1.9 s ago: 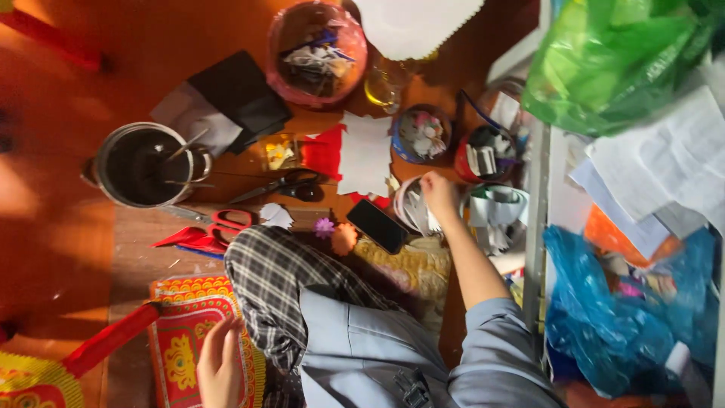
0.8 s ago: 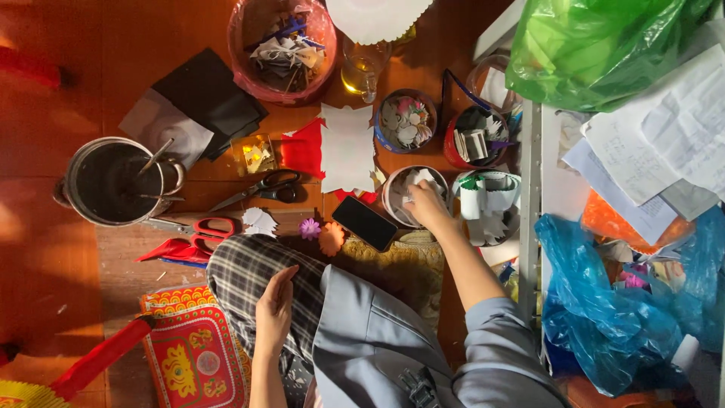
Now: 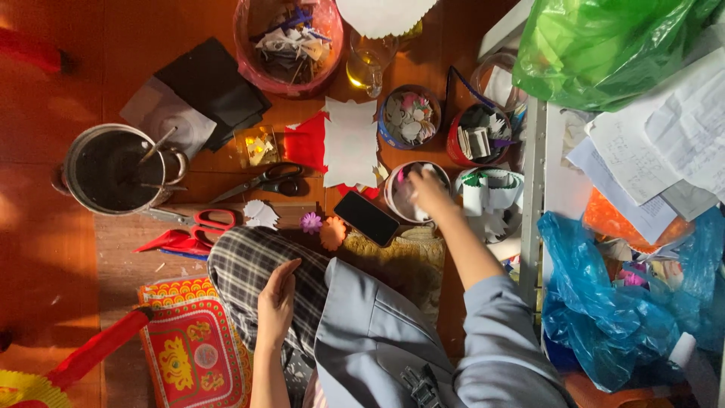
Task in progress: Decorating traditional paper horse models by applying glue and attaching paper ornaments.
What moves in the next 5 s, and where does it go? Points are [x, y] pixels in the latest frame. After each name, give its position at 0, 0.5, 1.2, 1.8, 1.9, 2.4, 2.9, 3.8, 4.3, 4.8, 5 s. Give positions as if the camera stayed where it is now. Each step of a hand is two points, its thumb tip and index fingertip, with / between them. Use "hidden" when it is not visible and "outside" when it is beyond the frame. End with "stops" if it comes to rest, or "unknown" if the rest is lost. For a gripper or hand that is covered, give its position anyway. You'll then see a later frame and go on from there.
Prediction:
small stack of silvery paper pieces: [476, 142] [476, 142] [471, 132] [485, 136] [487, 132] hidden hidden [483, 143] stops
left hand: [292, 278]/[299, 264] [290, 278]/[297, 263] [287, 277]/[295, 263] [290, 272]/[297, 261] [288, 272]/[296, 262] [289, 273]/[297, 262] [287, 274]/[296, 263] [300, 236]/[299, 227] [301, 240]/[302, 234] [306, 246]/[310, 242] [306, 245]/[310, 242]
right hand: [413, 204]/[408, 180] [414, 207]/[400, 181] [463, 128]/[486, 117] [489, 131]/[485, 126] [495, 132]/[488, 124] [464, 135]/[474, 126] [471, 124]/[472, 122] [337, 202]/[322, 195] [345, 201]/[326, 195] [431, 118]/[417, 106] [441, 109]/[424, 90]

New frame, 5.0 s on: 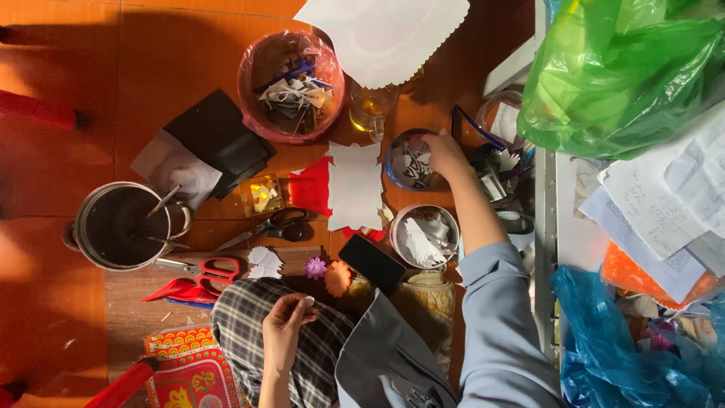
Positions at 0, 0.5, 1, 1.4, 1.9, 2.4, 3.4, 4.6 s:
small round paper rosette: [309, 300] [308, 301] [308, 301] [307, 303] [304, 303] [304, 303] [314, 315] outside
left hand: [302, 303]/[307, 297] [302, 304]/[306, 298] [301, 303]/[305, 299] [299, 305]/[305, 300] [297, 307]/[302, 300] [297, 305]/[302, 299] [306, 316]/[308, 311] outside
right hand: [441, 155]/[424, 135] [415, 170]/[401, 155] [426, 171]/[420, 149] [406, 175]/[396, 154] [418, 160]/[406, 146] [406, 167]/[407, 146] [344, 208]/[342, 211] [127, 232]/[130, 235]

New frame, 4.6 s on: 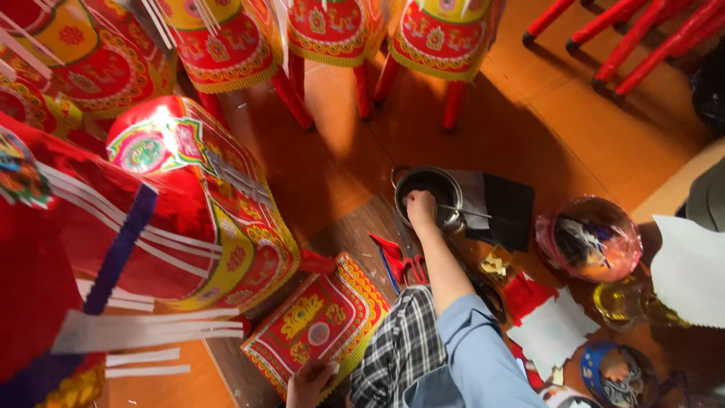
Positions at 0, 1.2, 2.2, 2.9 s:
small round paper rosette: [333, 366] [295, 323] outside hidden
small round paper rosette: hidden [298, 322] [39, 305] [25, 299]
left hand: [335, 366]/[331, 366] [302, 322]/[298, 307] outside outside
right hand: [410, 197]/[407, 199] [304, 333]/[288, 336] [64, 297]/[28, 298] [76, 303]/[8, 316]

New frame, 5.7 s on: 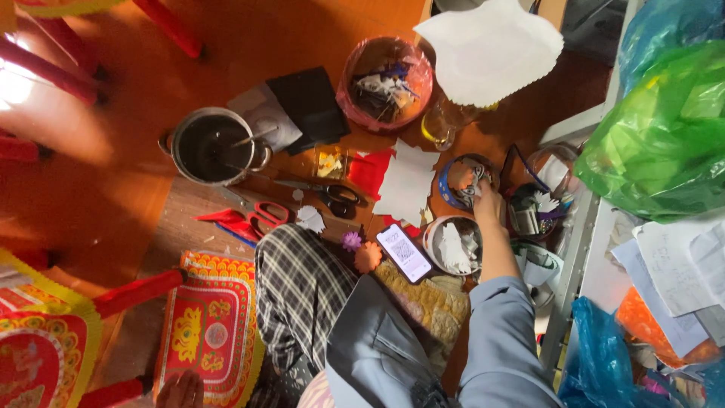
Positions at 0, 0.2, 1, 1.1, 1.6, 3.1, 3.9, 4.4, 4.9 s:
paper eye cutout: hidden hidden hidden [444, 183] outside hidden hidden hidden hidden
paper eye cutout: hidden hidden hidden [444, 183] outside outside hidden hidden hidden
left hand: [168, 387]/[174, 366] [174, 391]/[178, 379] [175, 393]/[177, 383] [186, 392]/[187, 377] outside/[106, 397] unknown
right hand: [476, 194]/[476, 184] [476, 195]/[473, 184] [471, 183]/[472, 190] [445, 180]/[446, 185] [137, 394]/[125, 405] outside unknown

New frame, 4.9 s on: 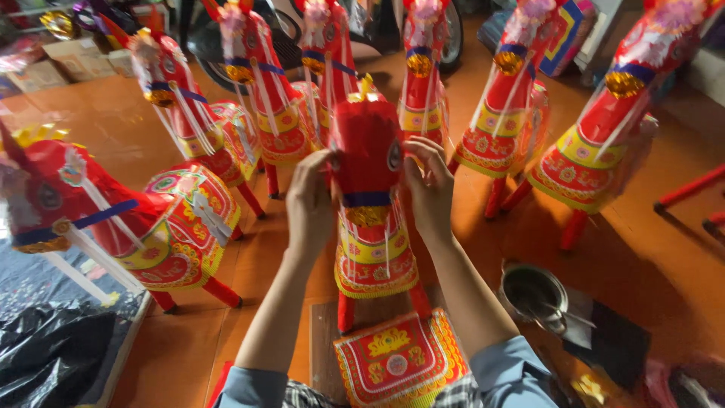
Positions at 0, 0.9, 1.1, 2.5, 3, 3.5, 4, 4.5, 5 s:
white serrated paper face ornament: [546, 397] [546, 397] [546, 397] [435, 287] [377, 251] [374, 136] [376, 137] [372, 140] [368, 143]
left hand: [318, 172]/[328, 153] [306, 353]/[311, 349] [301, 341]/[306, 344] [430, 336]/[437, 298] [367, 251]/[369, 249] [366, 142]/[362, 114] [362, 143]/[364, 119] [344, 183]/[356, 161] [340, 193]/[355, 170]
right hand: [406, 159]/[407, 144] outside outside [439, 304]/[440, 287] [391, 260]/[387, 255] [392, 156]/[384, 126] [393, 159]/[386, 133] [412, 184]/[393, 171] [404, 154]/[387, 136]

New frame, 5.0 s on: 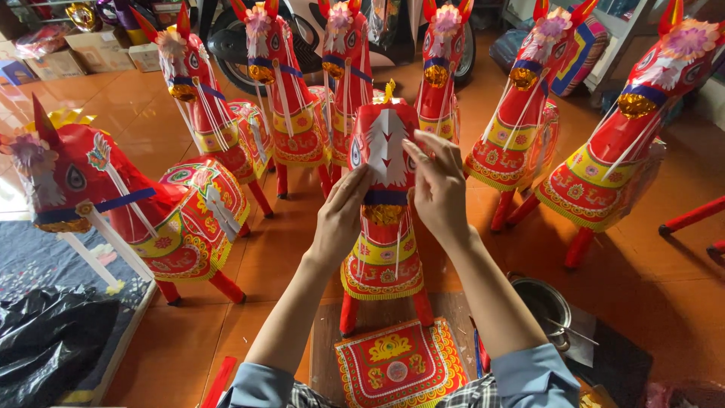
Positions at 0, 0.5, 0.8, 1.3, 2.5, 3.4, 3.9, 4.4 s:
blue pen-like stick: [477, 354] [477, 354] [477, 354] [477, 354] [474, 338] [477, 236] [444, 100] [429, 89]
left hand: [357, 193]/[372, 173] [350, 195]/[370, 173] [347, 197]/[369, 178] [345, 204]/[366, 180] [340, 252]/[325, 228] [383, 196]/[354, 174] [392, 196]/[357, 170] [383, 203]/[365, 171]
right hand: [418, 162]/[403, 145] [367, 167]/[366, 139] [433, 157]/[413, 135] [415, 205]/[405, 179] [469, 356]/[470, 358] [490, 234]/[490, 226] [473, 67]/[467, 72] [447, 43]/[447, 60]

